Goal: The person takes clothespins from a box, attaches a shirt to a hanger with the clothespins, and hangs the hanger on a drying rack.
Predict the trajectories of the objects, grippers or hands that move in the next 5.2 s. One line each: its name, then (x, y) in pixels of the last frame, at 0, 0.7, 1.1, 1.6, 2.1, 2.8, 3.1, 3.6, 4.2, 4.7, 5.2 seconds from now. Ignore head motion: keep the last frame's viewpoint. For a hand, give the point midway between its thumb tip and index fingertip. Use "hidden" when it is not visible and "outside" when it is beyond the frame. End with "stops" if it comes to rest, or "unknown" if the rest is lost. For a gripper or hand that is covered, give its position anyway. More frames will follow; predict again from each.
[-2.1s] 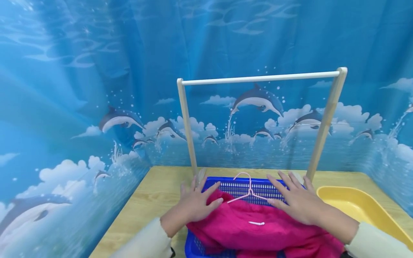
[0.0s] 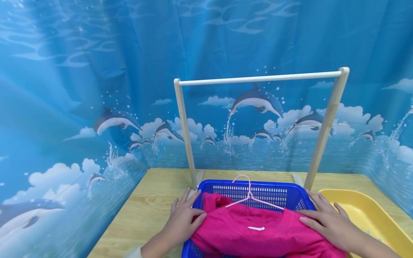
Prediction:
magenta shirt: (259, 236) (259, 235) (259, 235) (259, 234) (259, 232) (261, 228) (261, 226) (264, 223) (265, 220) stops
pink wire hanger: (250, 196) (250, 194) (249, 193) (249, 189) (251, 182) (256, 176) (257, 174) (262, 169) (265, 164) (263, 160) (262, 160)
left hand: (206, 216) (204, 216) (204, 216) (203, 214) (203, 209) (203, 201) (204, 197) (201, 191) (202, 189) (202, 185) (203, 184)
right hand: (299, 218) (301, 222) (300, 222) (302, 219) (304, 215) (310, 208) (311, 205) (315, 200) (320, 193) (316, 190) (315, 189)

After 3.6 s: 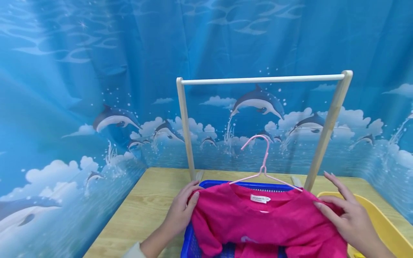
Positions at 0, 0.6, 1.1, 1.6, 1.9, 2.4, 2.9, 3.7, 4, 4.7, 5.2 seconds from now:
magenta shirt: (265, 224) (266, 222) (265, 219) (265, 219) (264, 220) (263, 219) (261, 216) stops
pink wire hanger: (263, 170) (267, 166) (264, 162) (263, 161) (262, 162) (261, 161) (255, 157) (252, 156) (251, 155) (252, 157) (254, 159)
left hand: (201, 191) (202, 189) (202, 185) (203, 184) (202, 185) (200, 182) (196, 180) stops
right hand: (316, 203) (321, 196) (317, 192) (316, 191) (315, 193) (313, 192) (328, 185) (352, 196) (349, 211) (352, 244) (357, 256)

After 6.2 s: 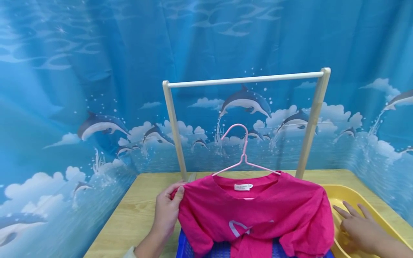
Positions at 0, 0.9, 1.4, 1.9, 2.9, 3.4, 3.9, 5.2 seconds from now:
yellow clothespin: hidden hidden hidden (339, 226) (334, 181) (314, 179) (295, 180) (222, 179)
right hand: (346, 243) (342, 243) (338, 241) (336, 227) (333, 178) (314, 174) (295, 176) (221, 178)

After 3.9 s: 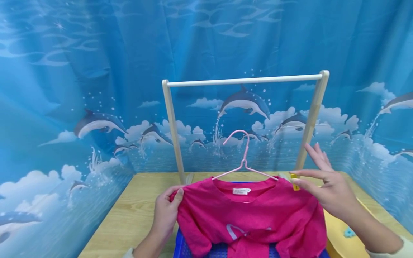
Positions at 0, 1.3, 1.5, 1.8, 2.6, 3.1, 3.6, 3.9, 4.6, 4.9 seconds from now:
magenta shirt: (248, 219) (247, 219) (246, 219) (244, 220) (241, 222) (240, 223) (240, 224) (241, 225) stops
pink wire hanger: (244, 163) (247, 162) (251, 147) (248, 164) (249, 165) stops
yellow clothespin: (295, 181) (223, 180) (214, 177) (203, 177) (197, 178) (196, 180) (197, 183) stops
right hand: (293, 177) (221, 179) (211, 175) (199, 175) (190, 174) (189, 176) (191, 180) (192, 181) (192, 184) (188, 182)

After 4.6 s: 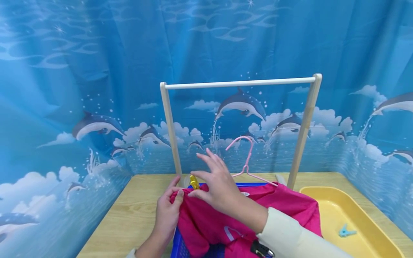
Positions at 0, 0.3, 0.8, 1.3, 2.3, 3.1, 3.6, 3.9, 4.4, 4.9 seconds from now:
magenta shirt: (237, 226) (237, 227) (241, 232) (243, 228) (246, 220) stops
pink wire hanger: (246, 169) (246, 169) (246, 169) (249, 151) (243, 169) stops
right hand: (189, 184) (185, 183) (190, 198) (222, 191) (289, 193) (321, 189) (328, 204) (337, 215) (352, 233) (357, 232)

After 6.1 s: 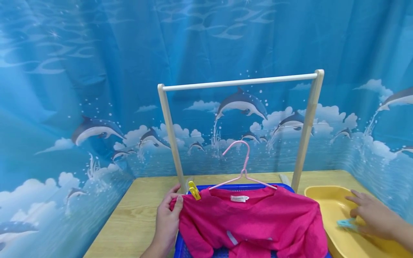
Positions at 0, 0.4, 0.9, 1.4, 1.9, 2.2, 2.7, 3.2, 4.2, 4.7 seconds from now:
light blue clothespin: (347, 224) (336, 204) (327, 195) (315, 185) (312, 182) (308, 183) (301, 187) (297, 189) (293, 196) (291, 192)
right hand: (354, 226) (343, 210) (331, 196) (320, 186) (316, 181) (311, 180) (305, 182) (302, 186) (294, 189) (294, 186)

